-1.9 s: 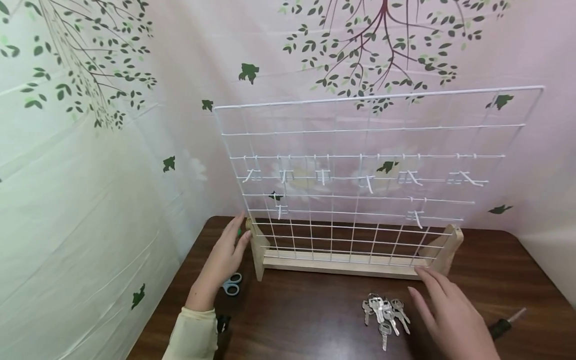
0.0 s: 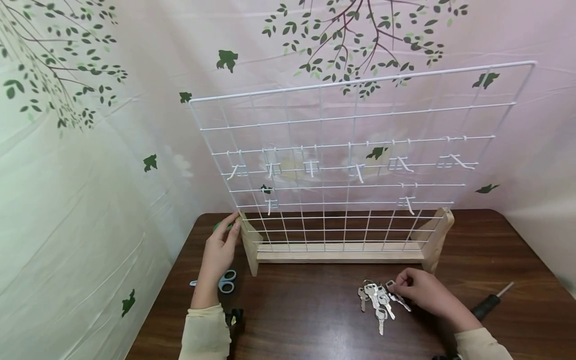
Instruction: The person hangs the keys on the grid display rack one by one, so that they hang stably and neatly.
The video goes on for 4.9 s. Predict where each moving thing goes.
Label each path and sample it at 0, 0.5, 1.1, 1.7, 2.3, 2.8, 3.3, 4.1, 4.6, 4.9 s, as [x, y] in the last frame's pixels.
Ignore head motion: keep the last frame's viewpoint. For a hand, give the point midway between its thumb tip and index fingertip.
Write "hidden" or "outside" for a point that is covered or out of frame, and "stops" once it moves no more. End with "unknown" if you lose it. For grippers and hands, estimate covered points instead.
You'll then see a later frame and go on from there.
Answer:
silver key on a ring: [392, 288] [392, 287] [390, 277] [364, 265] [312, 243] [263, 222] [243, 207] [229, 197] [230, 195] [233, 191]
right hand: [401, 291] [401, 291] [394, 279] [370, 266] [309, 240] [260, 220] [241, 201] [224, 186] [225, 185] [229, 182]

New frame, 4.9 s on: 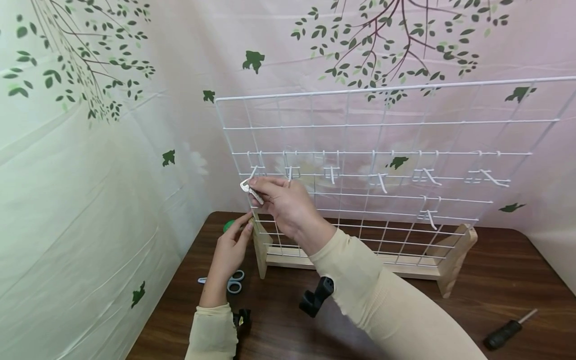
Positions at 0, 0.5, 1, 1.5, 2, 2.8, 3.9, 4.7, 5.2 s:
right hand: [250, 182] [254, 187] [274, 199] [375, 220] [417, 253] [420, 294] [411, 312] stops

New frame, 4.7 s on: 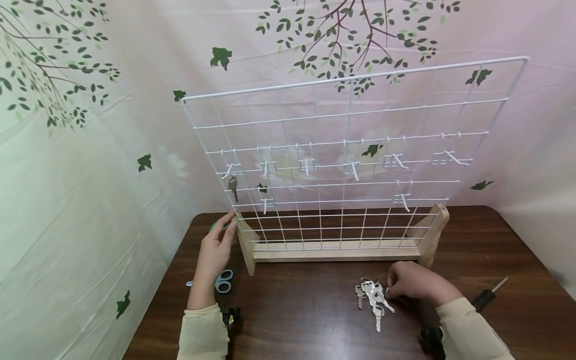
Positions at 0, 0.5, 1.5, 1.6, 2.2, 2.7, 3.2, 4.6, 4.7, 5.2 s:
silver key on a ring: [392, 295] [397, 300] [396, 301] [393, 297] [354, 263] [336, 248] [306, 236] [263, 231] [262, 230] [264, 220]
right hand: [398, 296] [397, 295] [400, 296] [396, 292] [360, 256] [344, 244] [312, 231] [266, 221] stops

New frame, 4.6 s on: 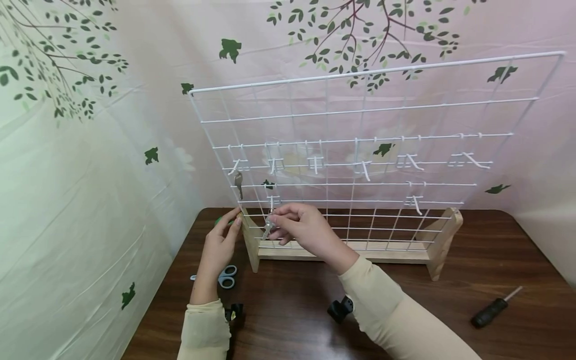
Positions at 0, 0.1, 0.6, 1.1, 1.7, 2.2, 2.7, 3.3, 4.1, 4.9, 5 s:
silver key on a ring: [268, 229] [268, 228] [270, 218] [274, 212] stops
right hand: [272, 219] [272, 219] [274, 216] [281, 217] [308, 221] [334, 230] [363, 242] [384, 267] [380, 288] [381, 296] [380, 296]

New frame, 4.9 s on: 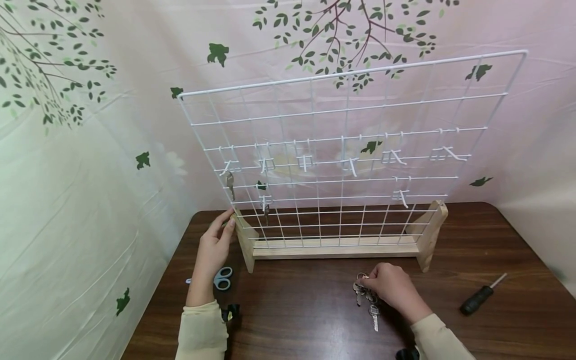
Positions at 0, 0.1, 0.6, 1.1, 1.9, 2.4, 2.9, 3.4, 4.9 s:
long silver key on a ring: [364, 285] [364, 285] [363, 287] [361, 288] [359, 269] [352, 264] [330, 257] [292, 235] [266, 199]
right hand: [373, 289] [372, 290] [370, 292] [368, 295] [362, 270] [352, 258] [330, 251] [287, 226] [261, 189]

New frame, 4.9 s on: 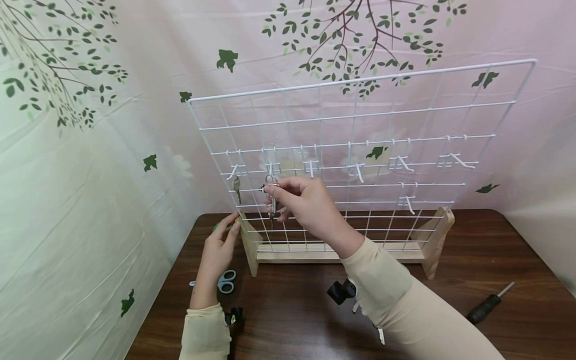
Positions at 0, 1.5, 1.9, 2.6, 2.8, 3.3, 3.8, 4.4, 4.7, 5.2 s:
long silver key on a ring: [273, 202] [274, 186] stops
right hand: [268, 193] [336, 206] [366, 228] [365, 280] [364, 291] [364, 307] [364, 303] [363, 309] [363, 310] [359, 306]

